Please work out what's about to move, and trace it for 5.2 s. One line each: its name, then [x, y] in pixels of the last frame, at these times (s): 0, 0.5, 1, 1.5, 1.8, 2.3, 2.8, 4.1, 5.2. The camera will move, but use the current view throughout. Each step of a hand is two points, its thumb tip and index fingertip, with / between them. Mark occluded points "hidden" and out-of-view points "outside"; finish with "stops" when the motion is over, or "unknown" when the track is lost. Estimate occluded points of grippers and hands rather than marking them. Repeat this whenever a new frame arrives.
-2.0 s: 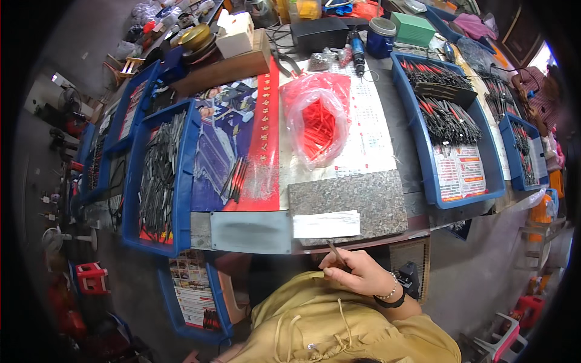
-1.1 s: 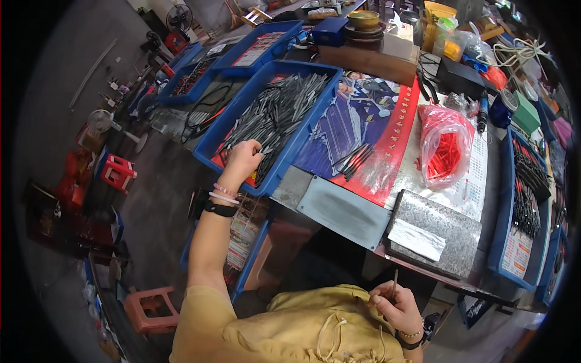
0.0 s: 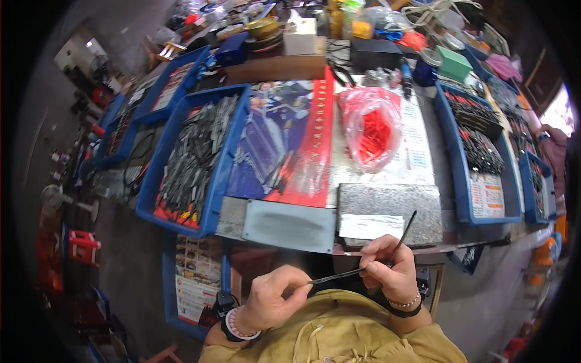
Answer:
black-handled screwdriver: [396, 249] [419, 215] [364, 153] [413, 191] [390, 256] [389, 291] [380, 299] [379, 310] [381, 231]
dark metal tweezers: [336, 276] [329, 268] [303, 268] [327, 271] [347, 279] [351, 286] [348, 281] [353, 282] [340, 237]
red plastic sleeve: hidden hidden hidden [369, 200] [357, 268] [352, 277] [344, 274] [353, 281] [341, 237]
left hand: [304, 285]/[301, 282] [304, 263]/[304, 259] [285, 264]/[284, 262] [306, 263]/[307, 259] [332, 264]/[334, 262] [330, 266]/[336, 262] [330, 265]/[336, 260] [340, 275]/[348, 275] [329, 236]/[323, 243]
right hand: [366, 266]/[365, 252] [389, 225]/[389, 221] [368, 159]/[371, 158] [382, 196]/[385, 195] [360, 269]/[361, 263] [365, 284]/[361, 277] [355, 291]/[354, 277] [370, 293]/[366, 284] [362, 230]/[364, 224]

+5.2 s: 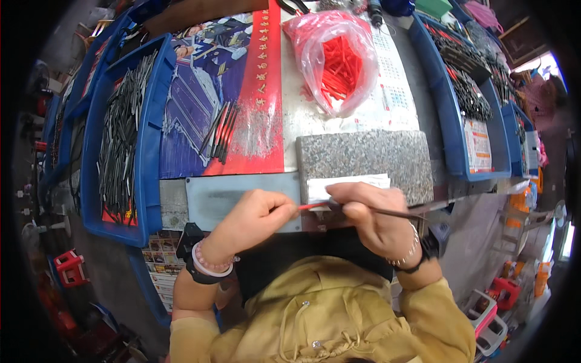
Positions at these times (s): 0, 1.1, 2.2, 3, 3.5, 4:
black-handled screwdriver: [368, 210] [415, 235] [372, 203] [398, 204] [442, 211] [402, 219]
dark metal tweezers: [309, 207] [342, 199] [325, 201] [332, 199] [337, 204] [336, 245]
red plastic sleeve: [310, 206] [346, 198] [325, 201] [337, 199] [341, 204] [342, 249]
left hand: [295, 208]/[289, 216] [325, 209]/[334, 195] [312, 203]/[313, 204] [311, 205]/[312, 203] [307, 210]/[309, 207] [302, 254]/[305, 254]
right hand: [341, 212]/[341, 198] [396, 231]/[385, 209] [343, 197]/[342, 199] [385, 193]/[371, 188] [430, 192]/[409, 192] [368, 229]/[364, 221]

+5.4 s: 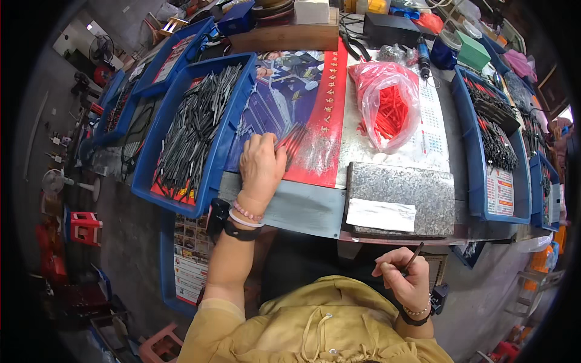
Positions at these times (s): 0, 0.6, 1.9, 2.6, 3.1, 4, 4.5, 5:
black-handled screwdriver: [408, 266] [404, 255] [362, 259] [375, 267] [396, 112] [418, 187] [386, 254] [406, 266]
dark metal tweezers: hidden hidden [206, 201] [351, 254] [336, 268] [331, 272] [346, 281] [339, 282]
red plastic sleeve: hidden hidden hidden hidden hidden [381, 191] [354, 264] [346, 275]
left hand: [278, 146]/[273, 142] [256, 194]/[251, 182] [208, 203]/[206, 200] [341, 244]/[352, 239] [325, 253]/[327, 248] [323, 250]/[328, 243] [343, 261]/[353, 253] [331, 261]/[337, 256]
right hand: [382, 266]/[378, 263] [380, 258]/[376, 257] [344, 271]/[340, 266] [361, 276]/[357, 285] [391, 135]/[393, 130] [388, 206]/[390, 201] [362, 274]/[357, 267] [400, 246]/[386, 251]

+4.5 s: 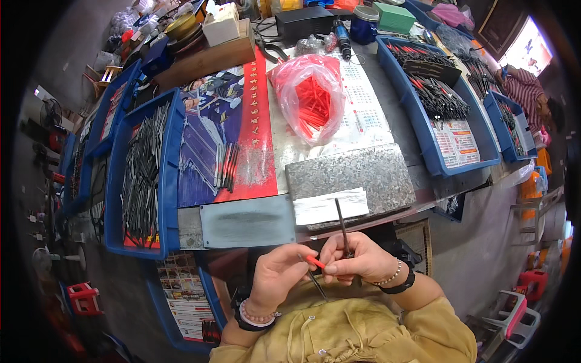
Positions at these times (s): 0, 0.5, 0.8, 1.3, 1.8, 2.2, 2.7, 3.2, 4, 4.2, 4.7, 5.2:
black-handled screwdriver: [346, 243] [365, 251] [482, 216] [413, 242] [372, 253] [351, 257] [359, 263] [346, 280] [345, 297] [348, 297] [359, 219] [432, 202]
dark metal tweezers: [314, 280] [309, 283] [311, 292] [308, 289] [310, 285] [314, 275] [313, 269] [315, 268] [316, 267] [324, 270] [306, 222] [310, 223]
red plastic sleeve: [317, 262] [313, 275] [314, 283] [314, 283] [313, 277] [315, 264] [316, 256] [307, 259] [314, 264] [324, 270] [306, 222] [314, 221]
left hand: [305, 263]/[312, 252] [293, 266]/[297, 260] [294, 272]/[297, 267] [295, 274]/[299, 268] [296, 270]/[299, 265] [300, 257]/[303, 250] [287, 247]/[296, 243] [289, 250]/[298, 242] [303, 258]/[310, 256] [314, 274]/[323, 271] [286, 228]/[292, 234] [295, 227]/[296, 232]
right hand: [327, 270]/[321, 264] [351, 234]/[339, 243] [511, 292]/[504, 313] [529, 304]/[516, 335] [517, 329]/[496, 356] [327, 274]/[323, 261] [333, 270]/[322, 257] [331, 277]/[316, 260] [340, 277]/[324, 267] [351, 274]/[335, 267] [367, 223]/[359, 212] [419, 200]/[391, 202]

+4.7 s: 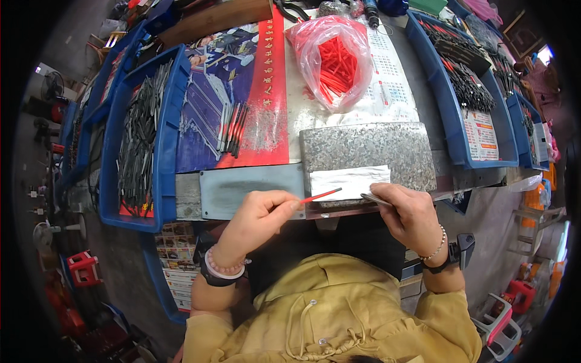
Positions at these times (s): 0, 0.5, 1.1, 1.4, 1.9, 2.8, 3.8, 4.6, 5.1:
black-handled screwdriver: [377, 201] [464, 197] [418, 211] [408, 192] [439, 210] [385, 197] [403, 191] [418, 209] [438, 200]
dark metal tweezers: [318, 197] [322, 198] [324, 199] [323, 197] [351, 191] [335, 192] [338, 191] [345, 191] [347, 195]
red plastic sleeve: [318, 197] [327, 197] [327, 197] [325, 196] [355, 190] [338, 191] [343, 191] [347, 191] [350, 195]
left hand: [296, 203]/[301, 209] [306, 201]/[306, 207] [306, 202]/[305, 207] [306, 203]/[304, 208] [333, 199]/[333, 189] [320, 197]/[320, 194] [317, 197]/[317, 194] stops
right hand: [384, 206]/[378, 192] [452, 192]/[420, 189] [372, 186]/[360, 180] [392, 175]/[367, 176] [455, 204]/[416, 188] [359, 186]/[358, 188] [385, 176]/[365, 175] [376, 189]/[373, 186] [438, 183]/[420, 179]

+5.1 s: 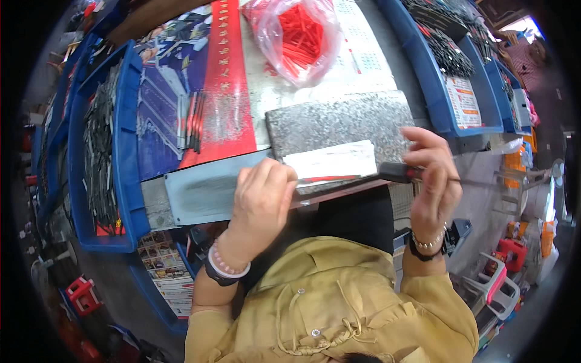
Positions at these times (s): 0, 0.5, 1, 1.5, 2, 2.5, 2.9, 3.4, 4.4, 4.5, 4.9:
black-handled screwdriver: [431, 177] [390, 183] [382, 193] [380, 189] [393, 183] [400, 180] [401, 176] [398, 168] [381, 186] [371, 182] [369, 181]
dark metal tweezers: [327, 179] [319, 210] [316, 219] [312, 219] [195, 167] [189, 124] stops
red plastic sleeve: [330, 178] [321, 209] [318, 218] [314, 218] [242, 163] [189, 121] stops
left hand: [292, 182]/[292, 181] [286, 227]/[285, 219] [295, 228]/[301, 219] [287, 228]/[299, 217] [200, 167]/[202, 165] [190, 130]/[184, 126] [187, 182]/[176, 170] [114, 217]/[112, 213] [123, 227]/[124, 230] [183, 234]/[177, 237] [276, 240]/[267, 236]
right hand: [432, 159]/[408, 154] [354, 196]/[348, 188] [341, 207]/[339, 201] [340, 205]/[339, 202] [357, 184]/[351, 184] [369, 183]/[364, 183] [380, 164]/[375, 165] [369, 164]/[364, 166] [353, 188]/[345, 188] [337, 196]/[328, 182] [326, 212]/[320, 194]

